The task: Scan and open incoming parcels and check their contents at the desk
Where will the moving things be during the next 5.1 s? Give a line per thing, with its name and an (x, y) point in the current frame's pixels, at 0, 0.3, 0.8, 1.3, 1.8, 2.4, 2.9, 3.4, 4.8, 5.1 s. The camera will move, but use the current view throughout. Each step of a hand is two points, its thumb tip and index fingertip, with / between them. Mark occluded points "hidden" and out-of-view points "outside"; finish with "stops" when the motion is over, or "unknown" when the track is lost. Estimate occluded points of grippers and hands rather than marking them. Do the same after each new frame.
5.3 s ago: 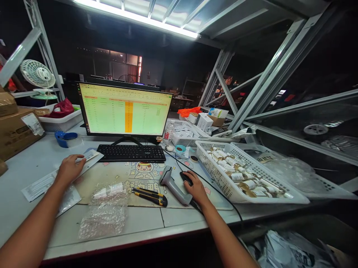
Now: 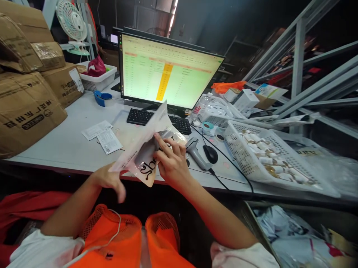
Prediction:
Sbeauty mask pouch: (147, 149) (137, 142) (138, 136) (142, 138) (118, 133) (98, 136) (97, 131) stops
right hand: (159, 156)/(156, 159) (154, 164)/(147, 163) (171, 148)/(169, 140) (169, 150)/(170, 150) (212, 150)/(215, 145) (208, 152)/(209, 146) (208, 154)/(207, 148) stops

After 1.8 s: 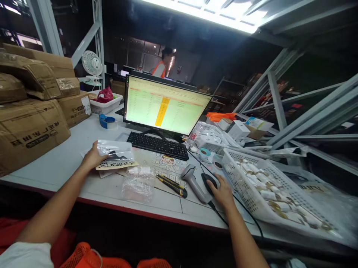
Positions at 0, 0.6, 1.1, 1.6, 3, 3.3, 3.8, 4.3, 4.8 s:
Sbeauty mask pouch: (115, 155) (94, 157) (94, 153) stops
left hand: (110, 155)/(98, 142) (98, 164)/(92, 160) (129, 149)/(128, 148) (139, 144)/(139, 141) (144, 148)/(142, 141) stops
right hand: (209, 179)/(212, 174) (205, 182)/(206, 174) (205, 184)/(204, 177) stops

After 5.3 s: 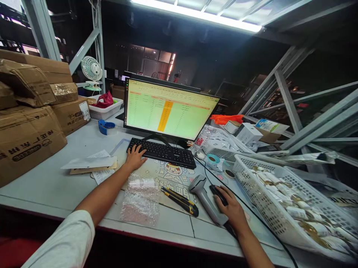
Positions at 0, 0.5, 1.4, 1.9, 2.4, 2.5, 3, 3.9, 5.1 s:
grey barcode scanner: (206, 199) (206, 199) (206, 199) (206, 199) (199, 187) (200, 178) (189, 174) (175, 178) (202, 190)
black computer mouse: (219, 195) (219, 194) (219, 196) (218, 201) (223, 206) (223, 206) (223, 206) hidden (218, 192)
bubble wrap packet: (140, 201) (140, 201) (140, 201) (140, 201) (140, 201) (140, 201) (140, 201) (140, 201) (130, 209)
white paper label: (103, 176) (103, 176) (103, 176) (107, 180) (124, 166) (145, 175) (156, 173) (150, 170) (146, 176)
left hand: (146, 158)/(146, 150) (146, 158)/(145, 150) (143, 140)/(145, 139) (110, 187)/(111, 178) (126, 170)/(126, 168) (147, 177)/(146, 174) (157, 180)/(157, 181) (151, 185)/(153, 183) (143, 192)/(145, 179)
right hand: (215, 195)/(214, 187) (215, 193)/(215, 186) (215, 193)/(214, 186) (218, 189)/(219, 182) (195, 192)/(200, 188) (197, 187)/(201, 186) (184, 181)/(193, 185) (171, 183)/(179, 186) (215, 191)/(215, 185)

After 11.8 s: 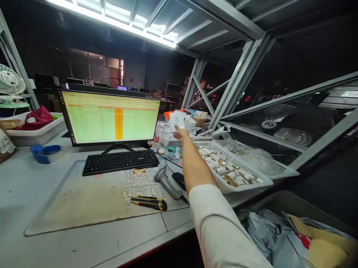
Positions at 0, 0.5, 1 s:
Sbeauty mask pouch: hidden (124, 240) (197, 228)
right hand: (176, 121)/(178, 124) (141, 221)/(137, 189) (219, 199)/(207, 203)

